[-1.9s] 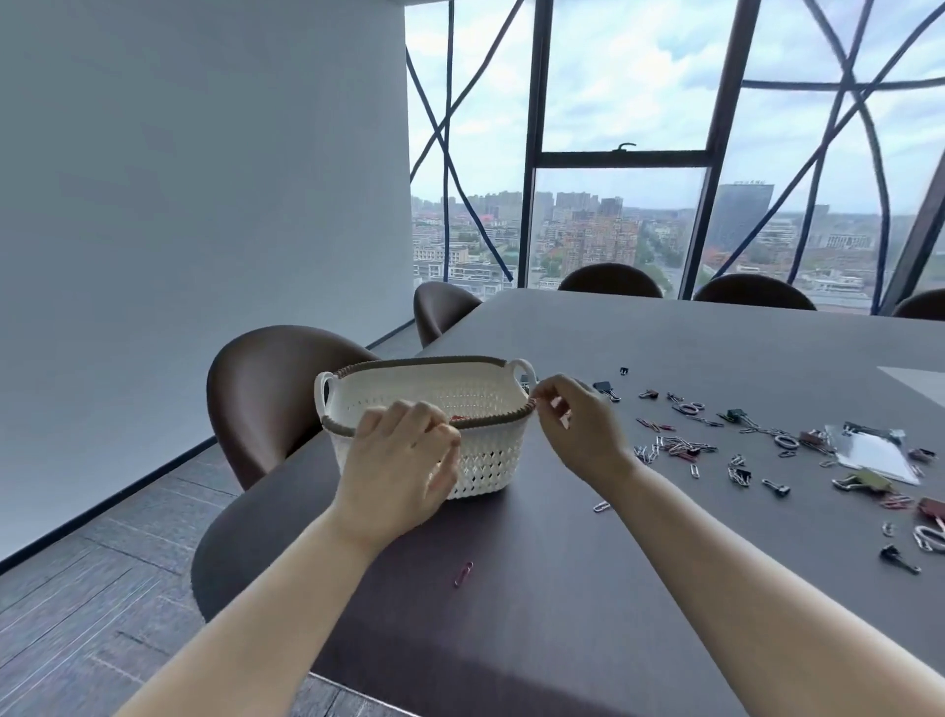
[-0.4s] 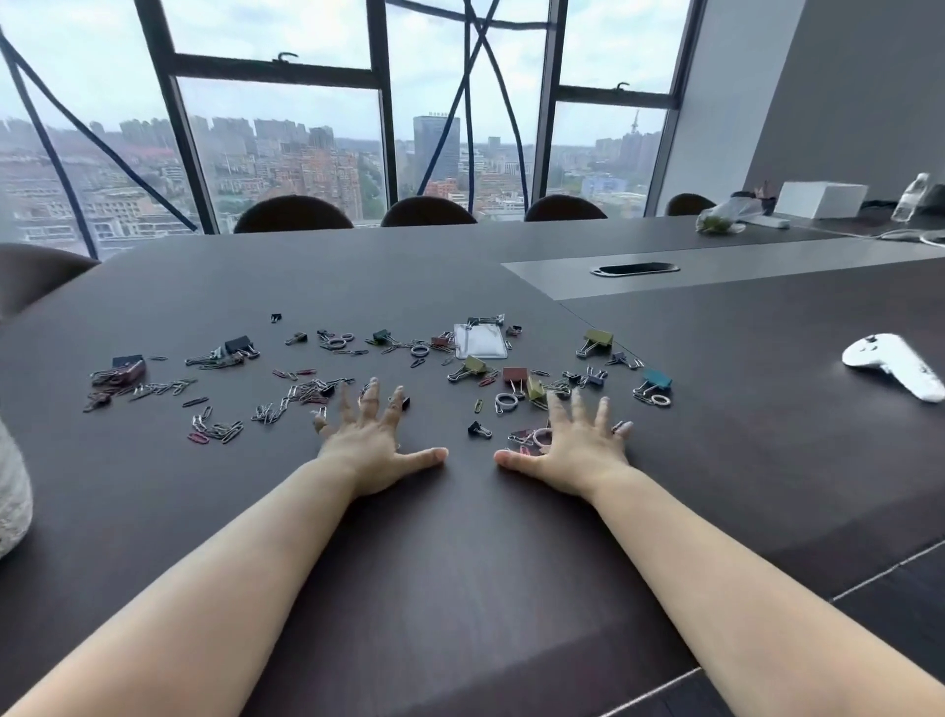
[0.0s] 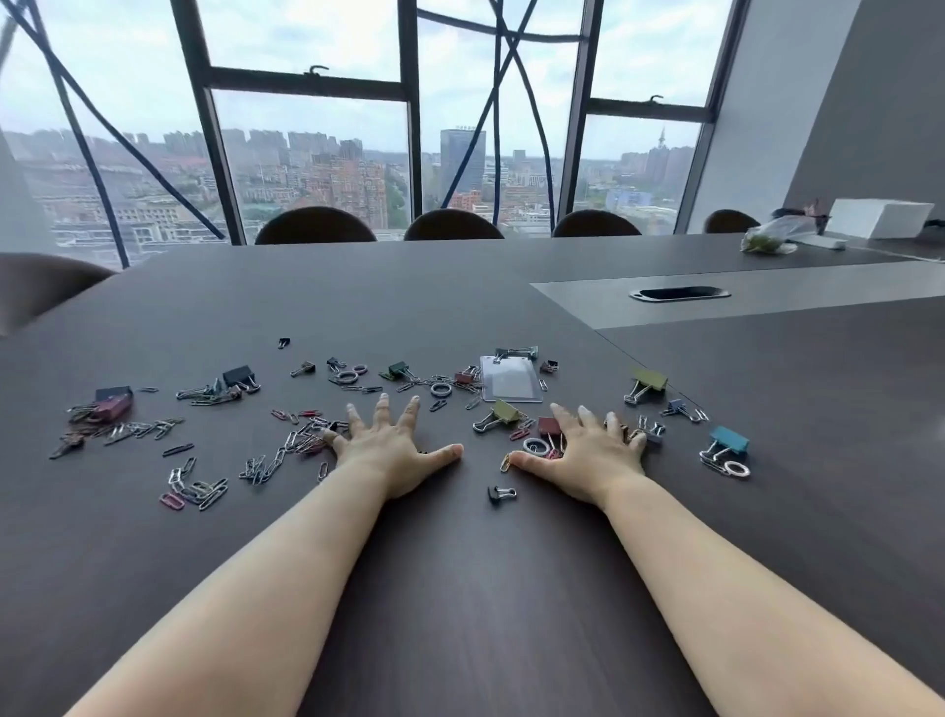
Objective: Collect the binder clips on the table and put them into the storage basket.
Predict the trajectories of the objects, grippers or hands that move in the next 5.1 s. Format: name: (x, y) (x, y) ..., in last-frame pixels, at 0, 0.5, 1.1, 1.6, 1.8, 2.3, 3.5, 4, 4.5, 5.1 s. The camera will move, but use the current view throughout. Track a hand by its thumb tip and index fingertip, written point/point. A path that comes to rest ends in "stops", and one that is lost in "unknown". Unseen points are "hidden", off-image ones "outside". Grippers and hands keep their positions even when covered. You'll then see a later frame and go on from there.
red binder clip: (549, 429) (531, 435) (536, 434) (528, 443) (516, 433) outside hidden hidden hidden hidden
left hand: (461, 447)/(415, 396) (451, 442)/(408, 404) (450, 439)/(423, 429) (435, 424)/(412, 448) (384, 435)/(351, 472) outside outside (120, 521)/(119, 464) (175, 400)/(117, 380) (193, 387)/(163, 365)
right hand: (509, 455)/(554, 403) (510, 454)/(528, 420) (515, 450)/(543, 430) (511, 459)/(526, 431) (489, 454)/(506, 434) outside outside (278, 505)/(306, 457) (269, 404)/(291, 362) (264, 359)/(271, 343)

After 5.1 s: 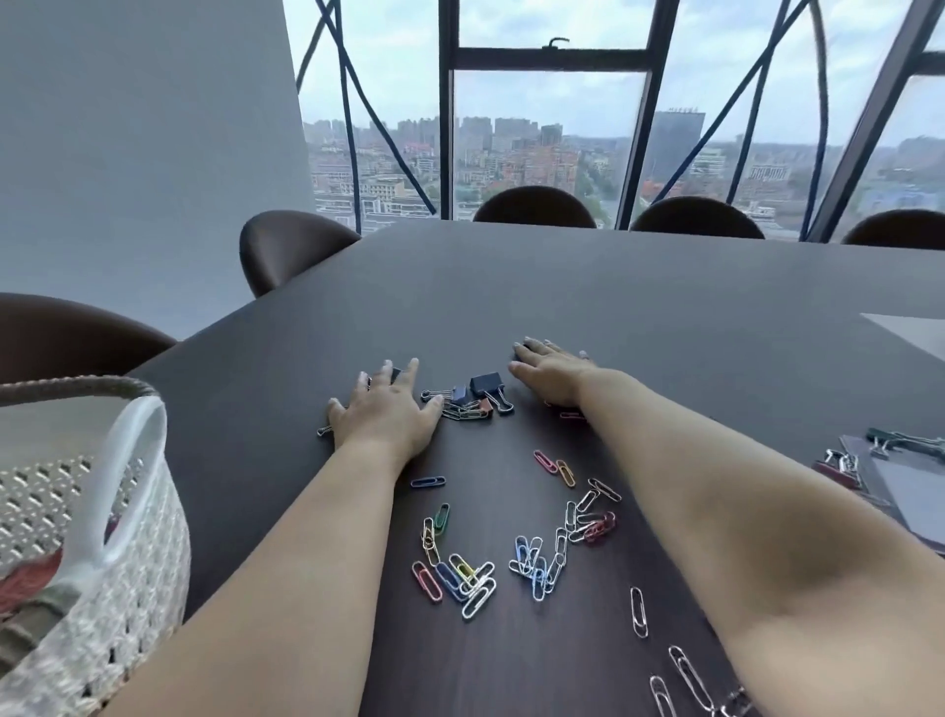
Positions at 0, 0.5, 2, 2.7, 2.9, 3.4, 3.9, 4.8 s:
dark blue binder clip: (487, 387) (487, 387) (567, 645) (665, 684) (661, 660) (695, 671) (737, 671) outside
blue binder clip: hidden hidden hidden (596, 655) (564, 622) (579, 625) (579, 665) (579, 665)
bunch of colored paper clips: (452, 574) (452, 574) (514, 704) outside (555, 689) outside hidden hidden
left hand: (439, 390)/(411, 354) (465, 460)/(477, 424) (502, 623)/(517, 561) outside/(600, 586) (598, 688)/(576, 578) outside/(600, 605) (593, 701)/(530, 684) outside
right hand: (512, 366)/(516, 344) (550, 504)/(528, 454) (588, 674)/(557, 574) outside/(701, 588) outside/(655, 582) outside/(690, 604) (732, 684)/(710, 598) outside

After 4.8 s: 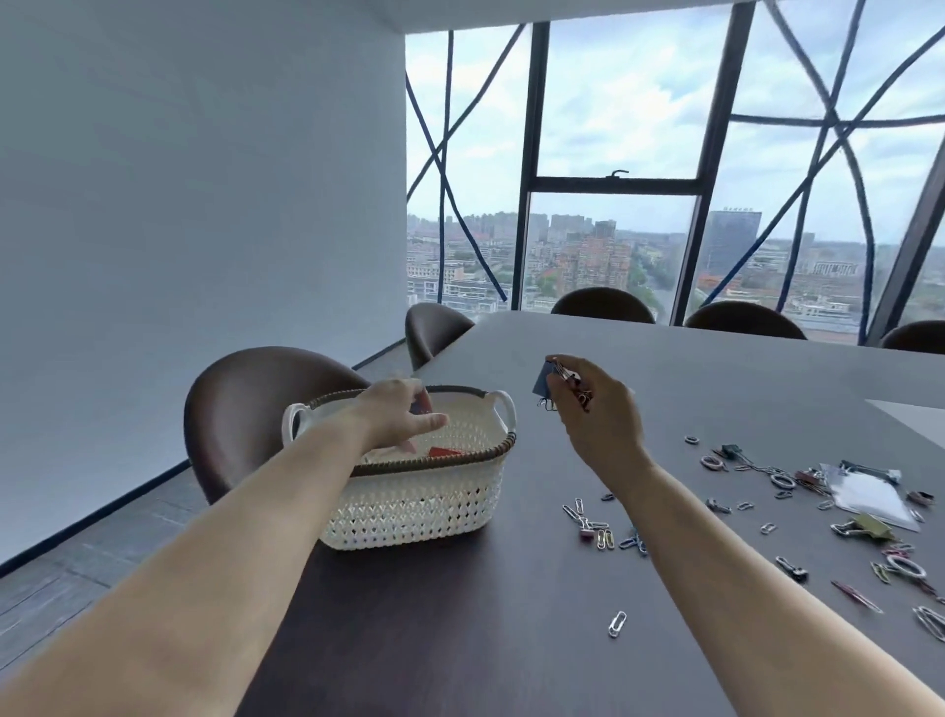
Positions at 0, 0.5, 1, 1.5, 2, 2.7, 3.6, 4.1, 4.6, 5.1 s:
dark blue binder clip: (545, 381) (531, 393) (412, 433) hidden hidden hidden hidden hidden hidden hidden
blue binder clip: (663, 522) (663, 522) (663, 522) (663, 522) (663, 522) (663, 522) (663, 522) (770, 538) (745, 542) (613, 467)
left hand: (448, 420)/(431, 417) (428, 421)/(433, 423) (368, 427)/(356, 458) (366, 437)/(345, 468) (391, 465)/(388, 457) (685, 612)/(626, 523) (788, 587)/(737, 501) (783, 559)/(760, 528) (776, 552)/(749, 526) (749, 501)/(717, 502)
right hand: (553, 375)/(546, 361) (536, 389)/(529, 374) (415, 397)/(414, 397) (444, 391)/(444, 414) (511, 435)/(509, 428) (820, 625)/(819, 603) (816, 577)/(868, 517) (805, 554)/(830, 539) (812, 543)/(832, 547) (812, 534)/(835, 552)

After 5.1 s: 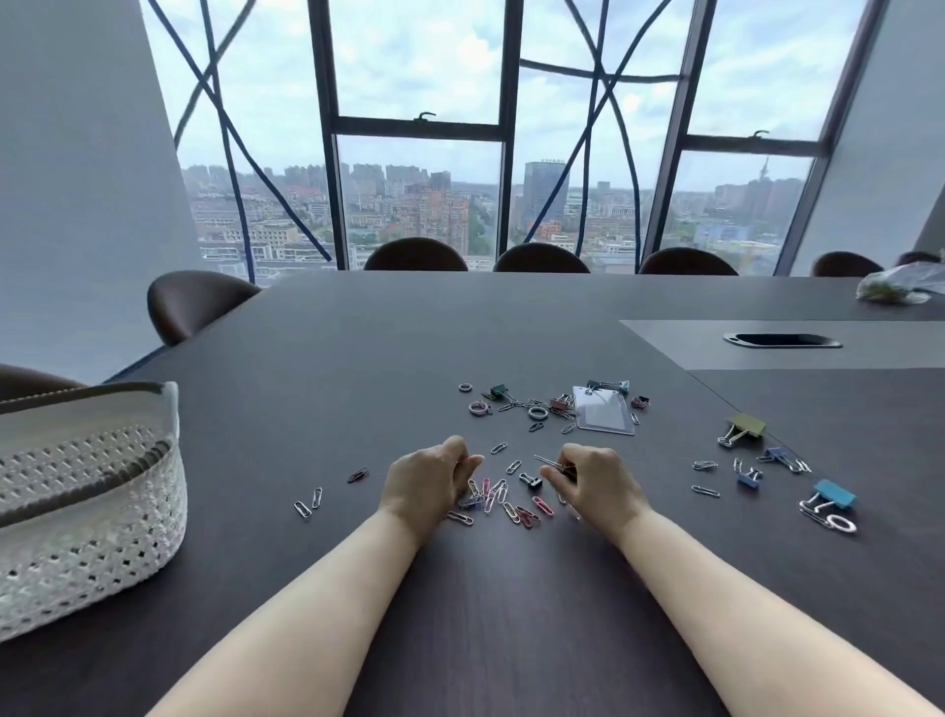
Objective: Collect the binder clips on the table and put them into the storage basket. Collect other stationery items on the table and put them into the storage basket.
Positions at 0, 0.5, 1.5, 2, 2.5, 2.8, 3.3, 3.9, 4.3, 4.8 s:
large olive binder clip: (744, 427) (744, 427) (744, 427) (744, 427) (744, 427) (744, 427) (744, 427) (744, 427) (704, 436) (650, 448)
teal binder clip: (833, 495) (833, 495) (833, 495) (833, 495) (833, 495) (833, 495) (833, 495) (750, 473) (706, 461) (681, 495)
blue binder clip: (331, 447) (113, 391) hidden hidden hidden hidden hidden hidden hidden hidden
small blue binder clip: (749, 479) (749, 479) (749, 479) (749, 479) (749, 479) (749, 479) (749, 479) (749, 479) (749, 479) (672, 512)
white plastic ring: (840, 523) (840, 523) (840, 523) (840, 523) (840, 523) (840, 523) (840, 523) (794, 518) (763, 515) (725, 510)
left hand: (482, 447)/(459, 454) (88, 320)/(66, 346) outside outside (307, 488)/(306, 472) (422, 496)/(387, 454) (552, 512)/(533, 445) (608, 496)/(596, 458) (577, 460)/(568, 423) (570, 448)/(570, 450)
right hand: (541, 464)/(560, 475) (291, 375)/(323, 402) outside outside (450, 458)/(451, 463) (540, 510)/(551, 464) (596, 471)/(593, 437) (691, 479)/(706, 453) (702, 432)/(734, 414) (662, 447)/(647, 435)

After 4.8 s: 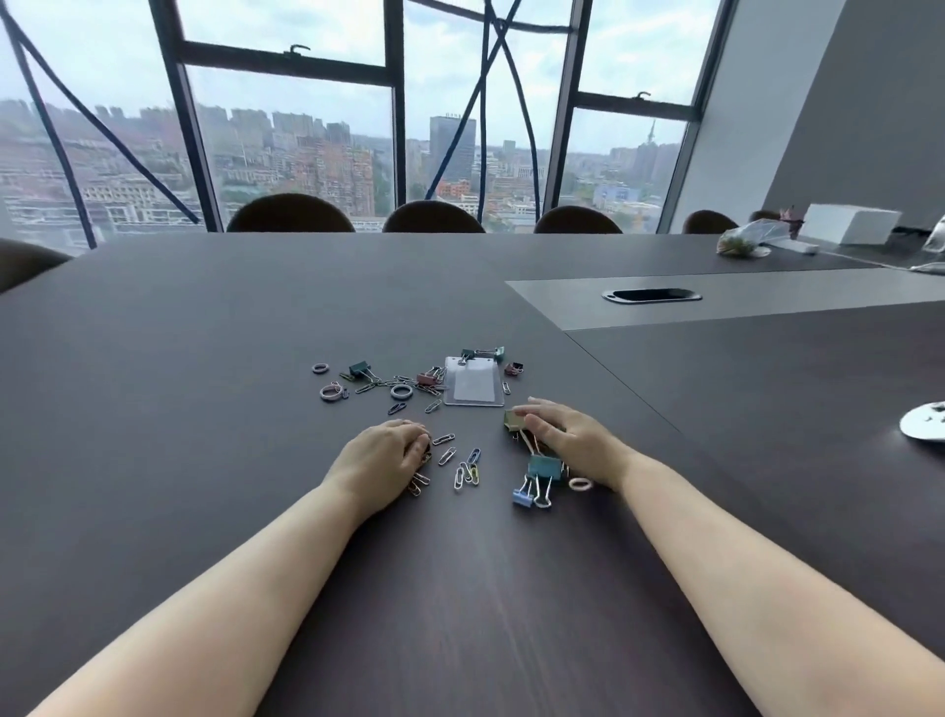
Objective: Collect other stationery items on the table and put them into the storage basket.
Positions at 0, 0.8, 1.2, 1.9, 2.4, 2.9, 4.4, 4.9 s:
large olive binder clip: (515, 421) (509, 441) (476, 422) (399, 377) outside outside hidden hidden
teal binder clip: (543, 469) hidden hidden hidden outside outside hidden hidden
small blue binder clip: (523, 497) (470, 451) stops
white plastic ring: (580, 483) hidden hidden hidden hidden hidden (515, 531) (531, 472)
left hand: (425, 433)/(430, 433) (441, 447)/(427, 446) (443, 448)/(422, 451) (150, 388)/(128, 412) outside outside (383, 538)/(367, 460) (472, 498)/(465, 427)
right hand: (522, 421)/(512, 408) (474, 453)/(496, 435) (475, 453)/(489, 422) (361, 398)/(370, 375) outside outside (495, 555)/(550, 473) (510, 475)/(565, 411)

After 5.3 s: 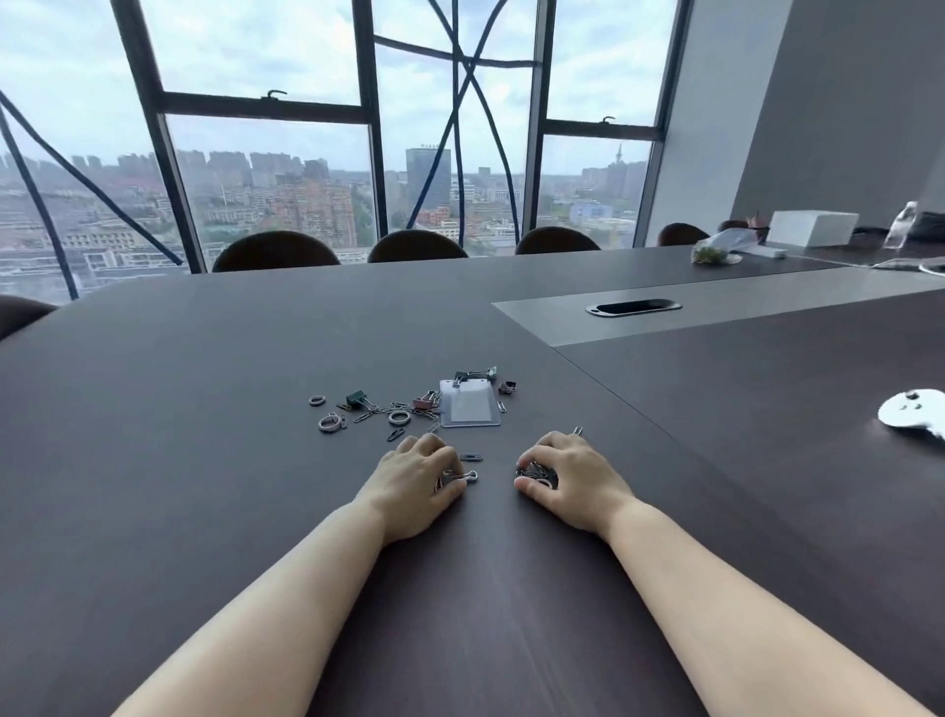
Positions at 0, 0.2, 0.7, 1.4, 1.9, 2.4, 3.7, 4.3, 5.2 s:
clear badge holder: (470, 402) (470, 402) (470, 402) (470, 402) (470, 402) (470, 402) (470, 402) (470, 402) (476, 442)
left hand: (467, 477)/(463, 466) (469, 475)/(454, 469) (471, 478)/(444, 471) (138, 413)/(93, 446) outside outside (253, 488)/(247, 436) (438, 480)/(409, 426) (424, 422)/(433, 392)
right hand: (515, 479)/(515, 468) (515, 478)/(537, 482) (522, 469)/(540, 480) (282, 443)/(315, 468) outside outside (383, 450)/(396, 428) (484, 438)/(486, 427) (446, 400)/(428, 387)

